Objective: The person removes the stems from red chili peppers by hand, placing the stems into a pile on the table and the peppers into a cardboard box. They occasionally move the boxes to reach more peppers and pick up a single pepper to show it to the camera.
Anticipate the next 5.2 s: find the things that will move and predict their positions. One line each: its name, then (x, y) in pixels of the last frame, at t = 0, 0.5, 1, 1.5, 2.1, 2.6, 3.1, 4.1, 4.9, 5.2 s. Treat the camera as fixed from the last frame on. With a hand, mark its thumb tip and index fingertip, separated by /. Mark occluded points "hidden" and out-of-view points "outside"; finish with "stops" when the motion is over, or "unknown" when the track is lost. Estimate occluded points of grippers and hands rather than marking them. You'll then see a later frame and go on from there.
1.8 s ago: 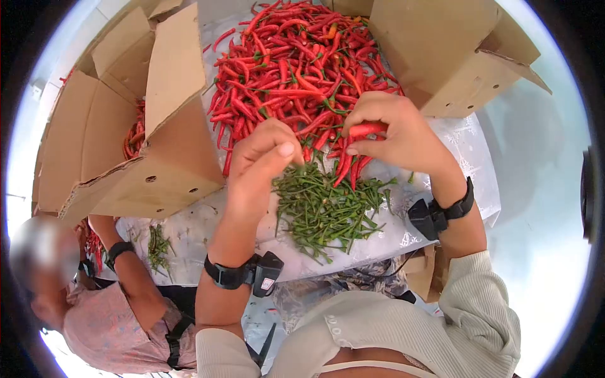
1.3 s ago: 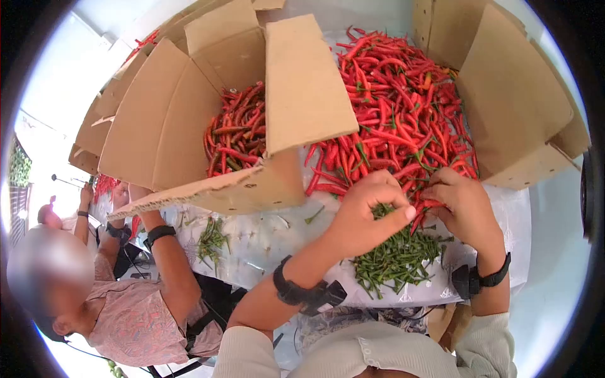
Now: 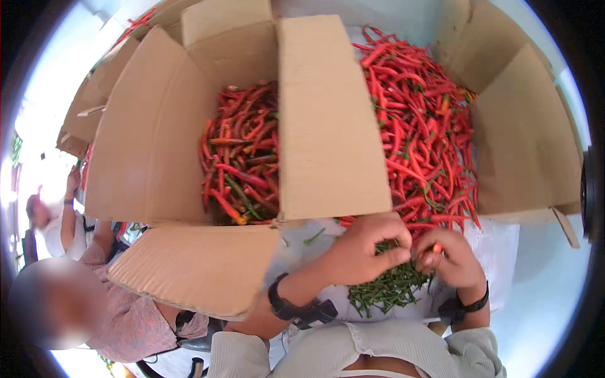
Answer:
bunch of red chili peppers: (437, 249) (419, 250) (452, 210) (444, 235) (474, 262) (441, 249) (451, 244) (476, 211) stops
long curved red chili pepper: (408, 172) (408, 172) (408, 172) (395, 190) (428, 207) (414, 223) (416, 234) (435, 174) (89, 286) (103, 283)
left hand: (404, 257)/(402, 250) (394, 219)/(394, 212) (395, 218)/(396, 213) (412, 233)/(412, 212) (403, 228)/(401, 216) (402, 234)/(399, 224) (404, 248)/(399, 240) (368, 345)/(395, 296) outside outside
right hand: (420, 259)/(420, 257) (421, 253)/(417, 240) (439, 203)/(445, 191) (420, 225)/(419, 218) (462, 230)/(465, 217) (417, 244)/(423, 224) (424, 246)/(417, 233) (467, 196)/(458, 193) (465, 197)/(453, 197) (466, 198)/(454, 198)

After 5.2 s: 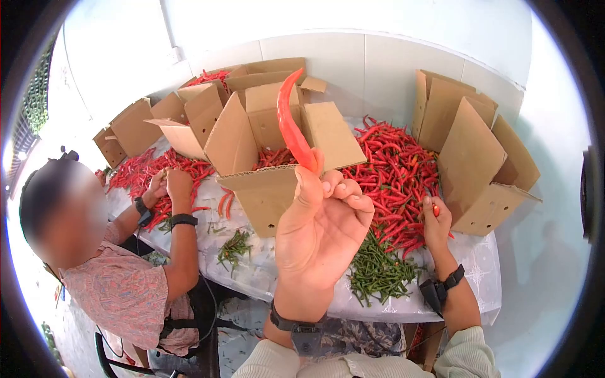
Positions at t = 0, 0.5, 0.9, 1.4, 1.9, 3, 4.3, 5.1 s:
bunch of red chili peppers: (436, 210) (435, 210) (436, 210) (439, 214) (448, 204) (427, 213) (436, 205) (427, 204)
long curved red chili pepper: (288, 123) (293, 125) (309, 126) (415, 224) hidden hidden hidden hidden
left hand: (293, 173)/(315, 145) (297, 173)/(317, 146) (302, 175)/(329, 153) (405, 220)/(400, 219) (389, 215)/(387, 205) (395, 211)/(393, 209) (392, 227)/(388, 225) (390, 203)/(390, 205)
right hand: (426, 199)/(420, 206) (427, 197)/(420, 205) (426, 197)/(421, 207) (425, 204)/(420, 201) (435, 195)/(434, 194) (410, 211)/(407, 213) (422, 203)/(423, 207) (416, 198)/(408, 197)

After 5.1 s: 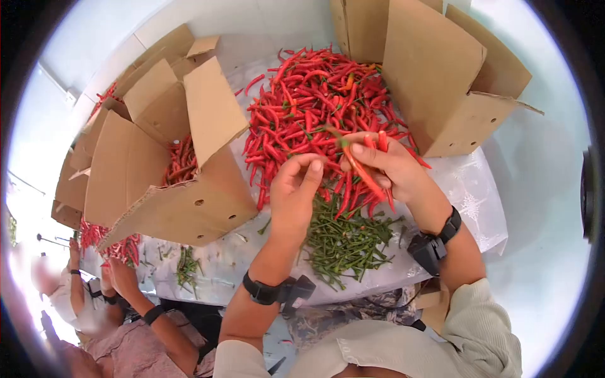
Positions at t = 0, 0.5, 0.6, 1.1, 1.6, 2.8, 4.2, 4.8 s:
bunch of red chili peppers: (377, 145) (361, 166) (362, 167) (368, 175) (366, 172) (376, 155) (385, 155) (372, 161)
orange-red chili pepper: (364, 173) (360, 199) (362, 201) (369, 211) (370, 205) hidden hidden hidden
green chili stem: (333, 132) (322, 169) (322, 172) (331, 182) (326, 179) (306, 175) hidden hidden
left hand: (321, 161)/(324, 161) (322, 172)/(325, 167) (321, 173)/(325, 169) (328, 183)/(333, 184) (327, 183)/(331, 180) (318, 182)/(316, 175) (340, 197)/(328, 189) (333, 176)/(326, 176)
right hand: (357, 142)/(347, 142) (339, 180)/(338, 181) (342, 183)/(339, 184) (351, 193)/(347, 197) (347, 187)/(340, 191) (353, 168)/(351, 160) (371, 131)/(365, 139) (347, 186)/(354, 162)

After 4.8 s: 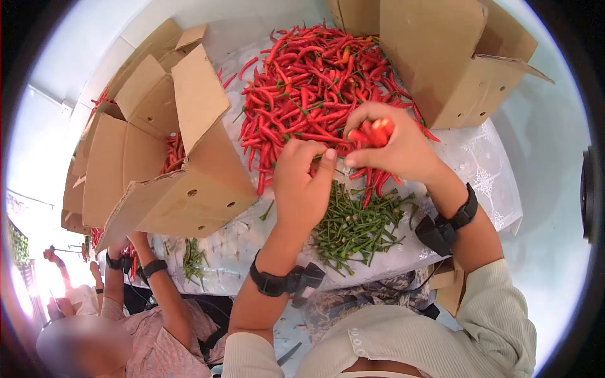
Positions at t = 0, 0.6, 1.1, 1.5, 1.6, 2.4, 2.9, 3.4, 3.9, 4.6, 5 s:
bunch of red chili peppers: (372, 133) (367, 153) (368, 151) (365, 151) (366, 150) (386, 126) (368, 139) (365, 139) (357, 151) (371, 130) (377, 119)
left hand: (332, 153)/(324, 154) (338, 162)/(338, 164) (326, 161)/(334, 164) (342, 165)/(338, 167) (341, 165)/(338, 166) (334, 178)/(335, 168) (342, 156)/(330, 142) (327, 148)/(327, 148) (324, 146)/(325, 150) (333, 163)/(328, 158) (337, 154)/(332, 149)
right hand: (348, 163)/(353, 136) (345, 177)/(351, 164) (348, 173)/(346, 163) (344, 177)/(349, 158) (345, 179)/(351, 161) (378, 144)/(375, 128) (360, 152)/(359, 135) (336, 158)/(343, 147) (333, 174)/(336, 155) (364, 142)/(360, 125) (362, 137)/(362, 115)

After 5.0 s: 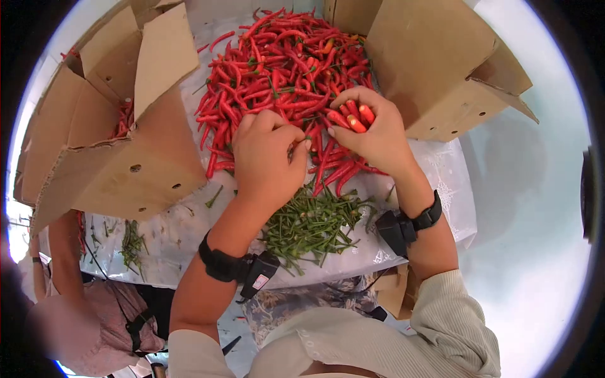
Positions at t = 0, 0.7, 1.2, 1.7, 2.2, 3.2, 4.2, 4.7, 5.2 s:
bunch of red chili peppers: (353, 116) (334, 145) (343, 147) (389, 126) hidden hidden hidden hidden hidden
small thin red chili pepper: hidden hidden hidden hidden hidden hidden (321, 154) (344, 134) (323, 127)
left hand: (302, 145)/(298, 138) (302, 147)/(297, 141) (302, 158)/(301, 150) (296, 167)/(300, 162) (275, 144)/(278, 137) (282, 159)/(274, 155) (298, 151)/(298, 145) (292, 149)/(287, 143) (313, 158)/(303, 152)
right hand: (333, 131)/(338, 108) (328, 155)/(326, 133) (324, 169)/(328, 144) (372, 131)/(364, 104) unknown

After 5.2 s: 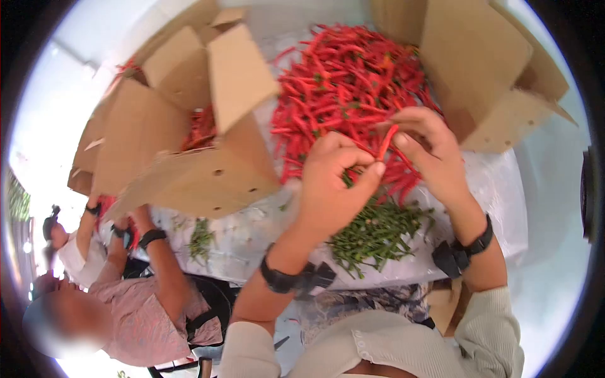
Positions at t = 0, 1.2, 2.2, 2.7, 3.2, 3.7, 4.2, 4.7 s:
red chili pepper with green cap: hidden (380, 137) (412, 134) (403, 162) (398, 173) (400, 174) (406, 172) (408, 161)
red chili pepper with brownish top: hidden hidden (350, 146) (377, 179) (384, 201) (391, 203) (391, 194) (377, 183)
green chili stem: hidden hidden (337, 134) (355, 147) (356, 160) (357, 164) (349, 165) hidden
left hand: (379, 170)/(370, 164) (344, 144)/(339, 142) (343, 144)/(340, 130) (359, 156)/(357, 156) (366, 172)/(359, 173) (364, 174)/(359, 178) (358, 182)/(351, 179) (383, 182)/(374, 167)
right hand: (398, 137)/(394, 118) (401, 129)/(396, 133) (392, 144)/(394, 136) (373, 178)/(375, 166) (370, 184)/(371, 184) (376, 188)/(370, 188) (379, 183)/(374, 179) (378, 167)/(374, 159)

